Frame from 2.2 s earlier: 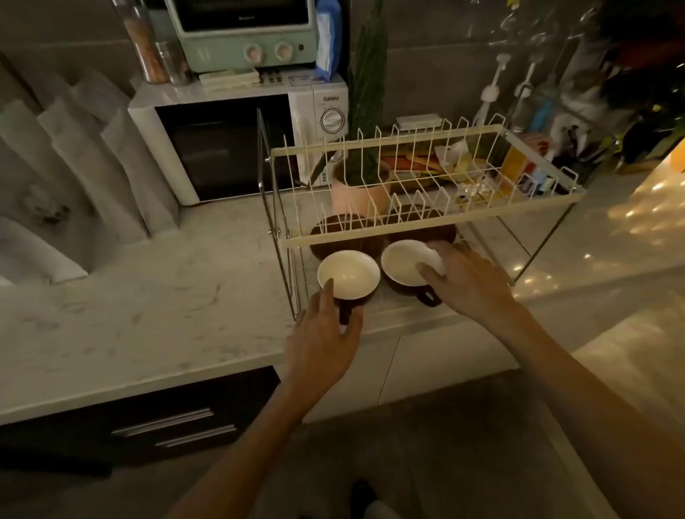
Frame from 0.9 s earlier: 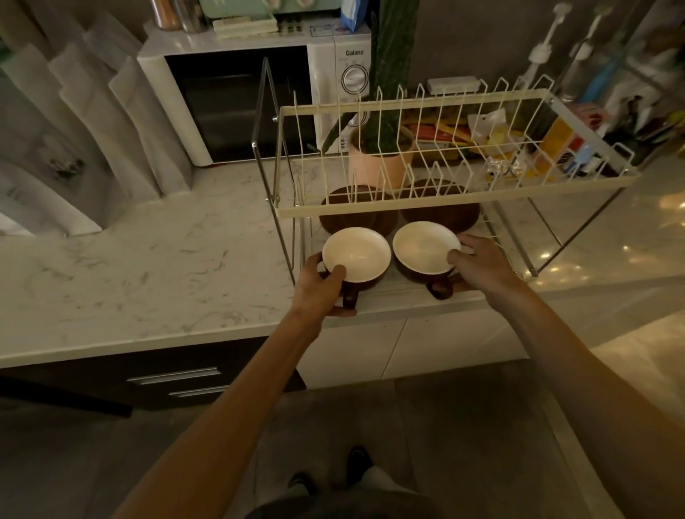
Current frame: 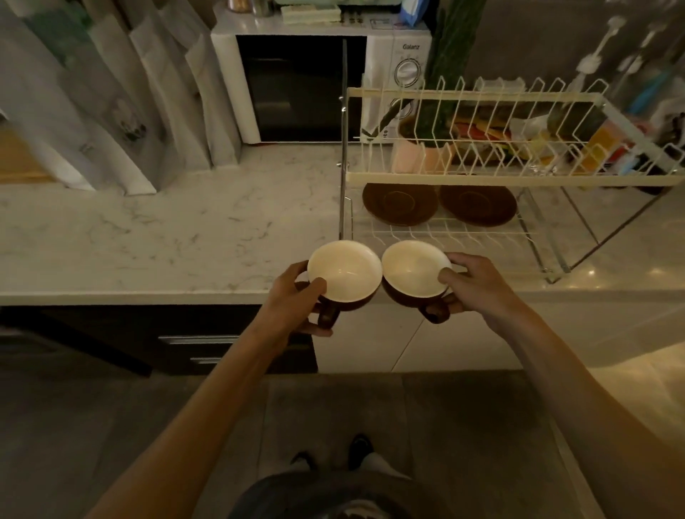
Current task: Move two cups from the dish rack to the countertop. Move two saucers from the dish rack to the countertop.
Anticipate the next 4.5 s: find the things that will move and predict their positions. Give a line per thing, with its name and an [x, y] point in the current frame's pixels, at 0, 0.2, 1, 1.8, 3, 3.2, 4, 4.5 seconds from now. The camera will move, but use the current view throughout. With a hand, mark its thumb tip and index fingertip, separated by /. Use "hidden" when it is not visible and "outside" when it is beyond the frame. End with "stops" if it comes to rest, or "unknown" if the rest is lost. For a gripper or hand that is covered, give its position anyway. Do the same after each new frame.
brown cup with white interior: [344, 276] [310, 289] [173, 277] [64, 253] [59, 246] stops
brown cup with white interior: [415, 274] [381, 282] [248, 255] [138, 227] [130, 222] [121, 221] stops
left hand: [326, 283]/[315, 260] [287, 296]/[277, 274] [152, 290]/[139, 278] [41, 262]/[28, 258] [37, 254]/[25, 252] [23, 246]/[3, 246] [204, 253]/[208, 230] [325, 296]/[327, 268]
right hand: [438, 277]/[429, 253] [403, 281]/[392, 260] [268, 252]/[268, 232] [153, 226]/[158, 213] [137, 219]/[152, 209] [130, 213]/[149, 206] [218, 239]/[226, 223] [332, 285]/[329, 261]

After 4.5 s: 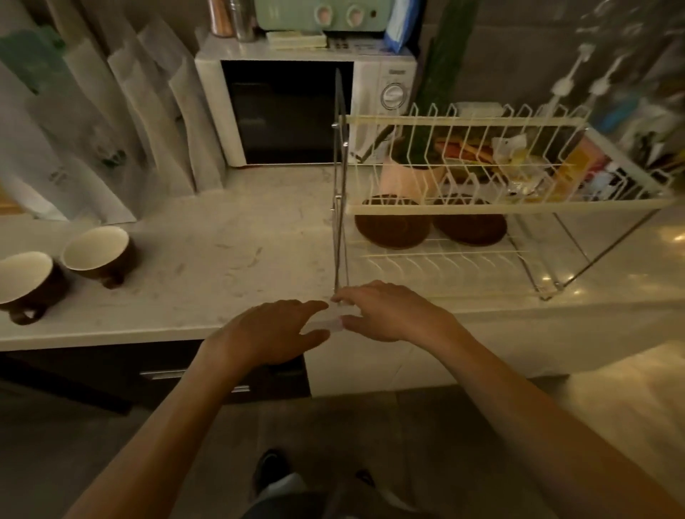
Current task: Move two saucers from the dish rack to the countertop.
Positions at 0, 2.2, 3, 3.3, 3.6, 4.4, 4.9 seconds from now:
dark brown saucer: [392, 222] [391, 227] [415, 288] [400, 321] [356, 338] [232, 279] [224, 241]
left hand: [330, 330]/[330, 297] [381, 250]/[369, 224] [390, 305]/[389, 271] [373, 332]/[375, 296] [327, 328]/[322, 302] [193, 262]/[194, 252] [189, 230]/[192, 226]
right hand: [337, 317]/[331, 291] [423, 239]/[438, 245] [440, 258]/[449, 263] [426, 295]/[436, 309] [385, 315]/[388, 324] [266, 264]/[267, 273] [259, 230]/[259, 234]

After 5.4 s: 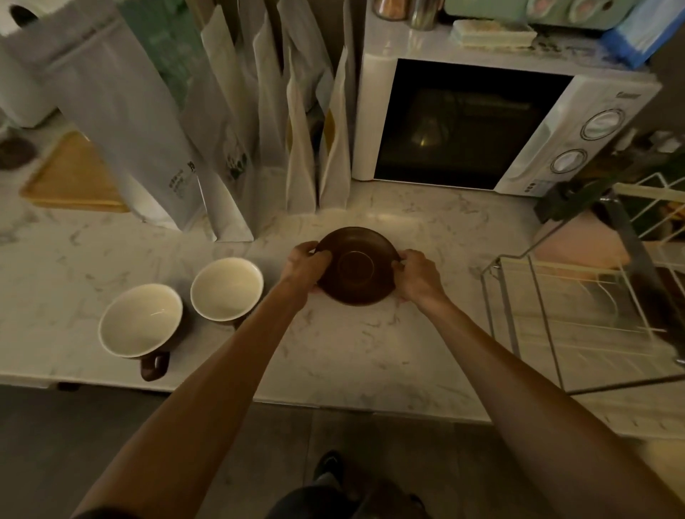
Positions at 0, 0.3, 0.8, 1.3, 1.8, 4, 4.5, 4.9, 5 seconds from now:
dark brown saucer: [675, 307] [675, 307] [675, 307] [675, 307] [675, 307] hidden hidden hidden [630, 328]
left hand: [326, 254]/[319, 243] [327, 252]/[320, 241] [330, 256]/[319, 244] [331, 262]/[315, 239] [378, 316]/[372, 275] unknown
right hand: [394, 260]/[395, 255] [394, 258]/[396, 254] [396, 259]/[397, 254] [394, 258]/[403, 258] [411, 312]/[410, 279] unknown

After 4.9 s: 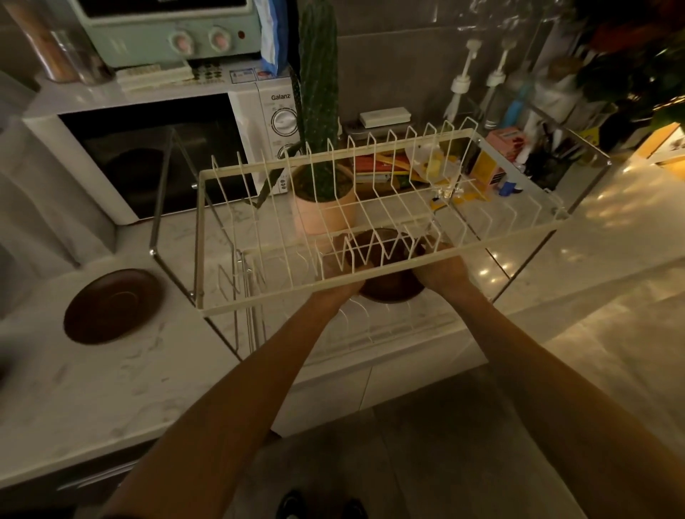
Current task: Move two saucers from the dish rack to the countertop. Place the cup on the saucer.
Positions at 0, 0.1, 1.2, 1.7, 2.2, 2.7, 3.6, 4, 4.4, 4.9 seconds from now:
dark brown saucer: hidden [386, 271] [334, 364] [258, 422] [170, 422] [144, 395] [147, 382] [141, 383] stops

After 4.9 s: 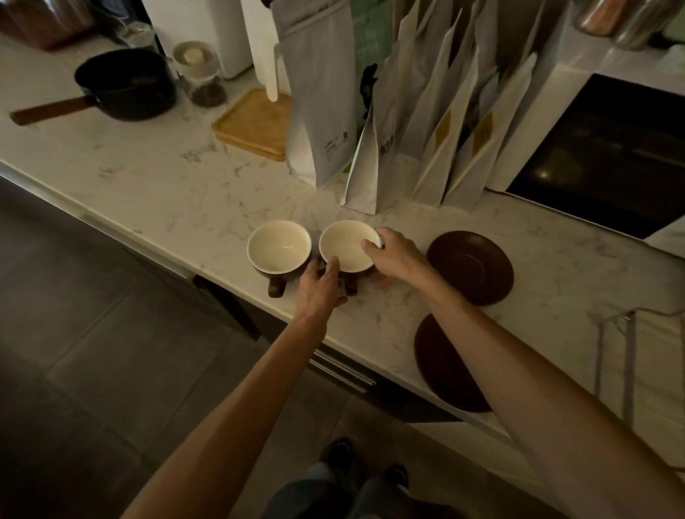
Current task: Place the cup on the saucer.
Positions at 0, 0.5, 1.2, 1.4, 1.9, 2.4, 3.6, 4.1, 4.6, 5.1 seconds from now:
brown cup with white interior: [349, 249] [354, 252] [458, 249] [479, 252] [480, 258] stops
left hand: [335, 257]/[324, 255] [339, 257]/[327, 252] [434, 245]/[427, 236] [454, 245]/[449, 238] [458, 251]/[450, 242] [457, 252]/[447, 243] [415, 241]/[413, 235] [279, 239]/[274, 206] [257, 239]/[247, 227] [269, 245]/[262, 233]
right hand: [362, 241]/[372, 232] [380, 251]/[377, 234] [490, 251]/[486, 235] [511, 256]/[505, 239] [508, 262]/[509, 247] [505, 264]/[507, 248] [463, 235]/[471, 230] [333, 238]/[336, 217] [288, 241]/[297, 212] [308, 241]/[307, 224]

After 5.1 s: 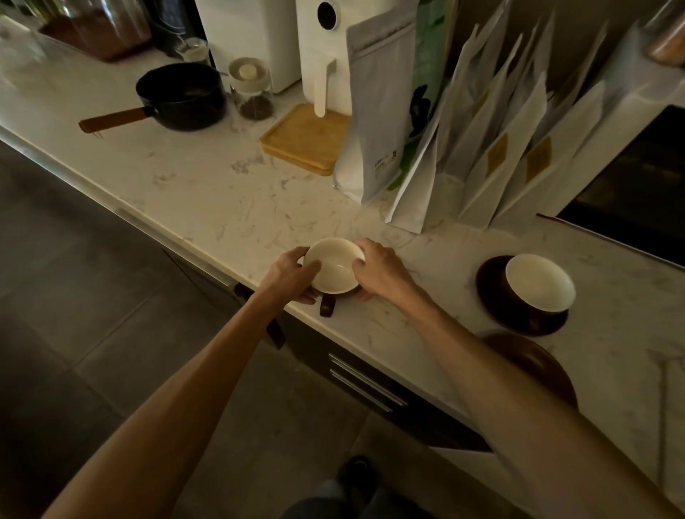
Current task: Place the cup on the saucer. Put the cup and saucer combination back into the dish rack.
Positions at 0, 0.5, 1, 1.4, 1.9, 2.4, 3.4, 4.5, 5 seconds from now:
brown cup with white interior: [334, 270] [389, 285] [493, 344] [542, 384] [548, 397] [542, 392] [545, 394] outside outside
dark brown saucer: [527, 378] [527, 378] [527, 378] [527, 378] [527, 378] [527, 378] [520, 399] [567, 500] outside
left hand: [321, 261]/[312, 247] [372, 270]/[363, 253] [476, 323]/[462, 302] [527, 365]/[507, 339] [535, 380]/[514, 353] [530, 377]/[508, 349] [508, 357]/[488, 340] [564, 467]/[559, 443] outside
right hand: [359, 258]/[357, 241] [413, 275]/[410, 253] [521, 329]/[512, 302] [574, 372]/[568, 346] [578, 386]/[566, 363] [572, 380]/[561, 358] [584, 376]/[570, 365] [644, 486]/[624, 456] outside

